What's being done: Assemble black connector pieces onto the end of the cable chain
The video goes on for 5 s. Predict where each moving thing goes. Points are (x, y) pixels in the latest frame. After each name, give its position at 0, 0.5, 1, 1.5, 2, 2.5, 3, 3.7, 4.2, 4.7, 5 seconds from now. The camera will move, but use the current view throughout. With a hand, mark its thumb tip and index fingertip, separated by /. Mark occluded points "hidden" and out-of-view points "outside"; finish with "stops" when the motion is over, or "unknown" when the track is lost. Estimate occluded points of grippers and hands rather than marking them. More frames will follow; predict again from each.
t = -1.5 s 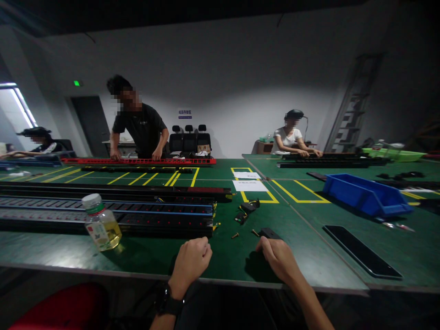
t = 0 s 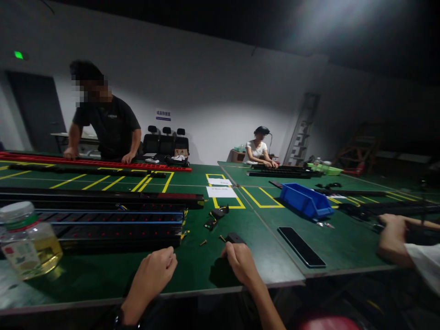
right hand: (227, 240)/(222, 259) (228, 241)/(222, 259) (227, 242)/(223, 261) (228, 242)/(223, 260) (227, 239)/(222, 257) (227, 239)/(221, 257) (227, 242)/(222, 259) (228, 240)/(222, 257) (222, 245)/(220, 245) (222, 247)/(221, 251) (222, 249)/(220, 252)

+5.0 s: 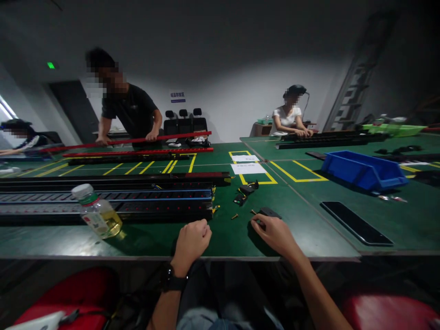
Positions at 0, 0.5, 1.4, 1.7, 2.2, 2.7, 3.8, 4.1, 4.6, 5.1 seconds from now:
small brass screw: (234, 216) (233, 212) (231, 203) (213, 189) hidden hidden hidden hidden hidden hidden
left hand: (205, 227)/(204, 235) (232, 221)/(236, 217) (228, 206)/(230, 208) (211, 194)/(215, 195) (214, 201)/(214, 203) (213, 204)/(214, 206) (211, 203)/(212, 204) (213, 203)/(212, 206) (218, 208)/(215, 207) (217, 210)/(218, 205)

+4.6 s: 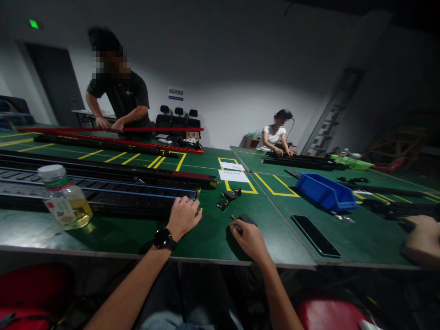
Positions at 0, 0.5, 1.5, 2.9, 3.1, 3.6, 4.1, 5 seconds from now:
flat black square plate: (245, 221) (245, 221) (245, 222) (235, 222) (234, 223) (253, 205) stops
right hand: (233, 226)/(230, 230) (233, 226)/(230, 230) (242, 220)/(238, 218) (230, 225)/(232, 209) (232, 226)/(229, 215) (234, 224)/(231, 214) (233, 220)/(236, 212) (223, 205)/(226, 198)

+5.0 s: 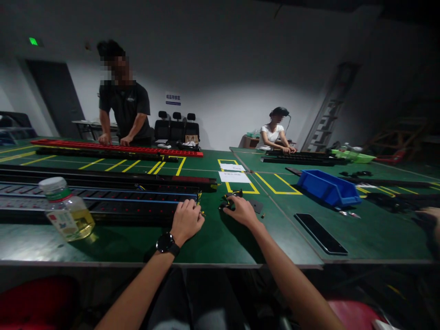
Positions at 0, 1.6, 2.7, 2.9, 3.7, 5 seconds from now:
black connector bracket: (225, 205) (219, 214) (205, 216) stops
left hand: (199, 214)/(198, 214) (199, 215)/(198, 215) (207, 220)/(199, 215) (202, 218)/(198, 214) (199, 216)/(199, 214) (200, 214)/(198, 213)
right hand: (225, 208)/(227, 200) (220, 219)/(220, 210) (208, 217)/(208, 216) (206, 216)/(207, 215) (213, 204)/(211, 201) (231, 202)/(230, 202)

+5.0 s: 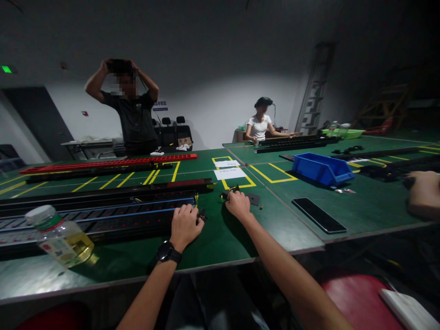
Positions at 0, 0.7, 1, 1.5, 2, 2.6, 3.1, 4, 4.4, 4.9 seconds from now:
right hand: (229, 200)/(228, 200) (224, 201)/(220, 202) (218, 203)/(215, 204) (219, 201)/(216, 202) (218, 202)/(214, 204) (218, 196)/(214, 196) (217, 194)/(216, 194) (224, 187)/(224, 194) (222, 188)/(222, 196) (220, 189)/(220, 196)

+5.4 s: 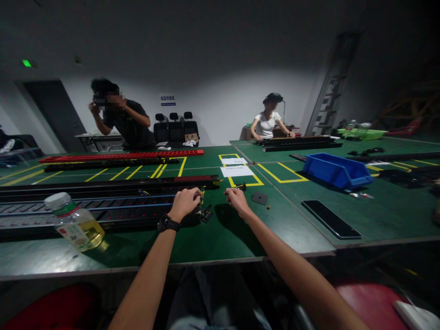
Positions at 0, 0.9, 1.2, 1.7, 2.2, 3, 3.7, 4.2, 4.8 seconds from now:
black connector block: (236, 189) (236, 189) (236, 189) (236, 189) (235, 189) (227, 194) stops
right hand: (225, 188)/(224, 195) (224, 191)/(222, 197) (224, 192)/(221, 198) (222, 193)/(221, 199) (222, 193)/(220, 200) (222, 202)/(220, 193) (224, 199)/(227, 191) (220, 201)/(221, 195) (246, 195)/(248, 191)

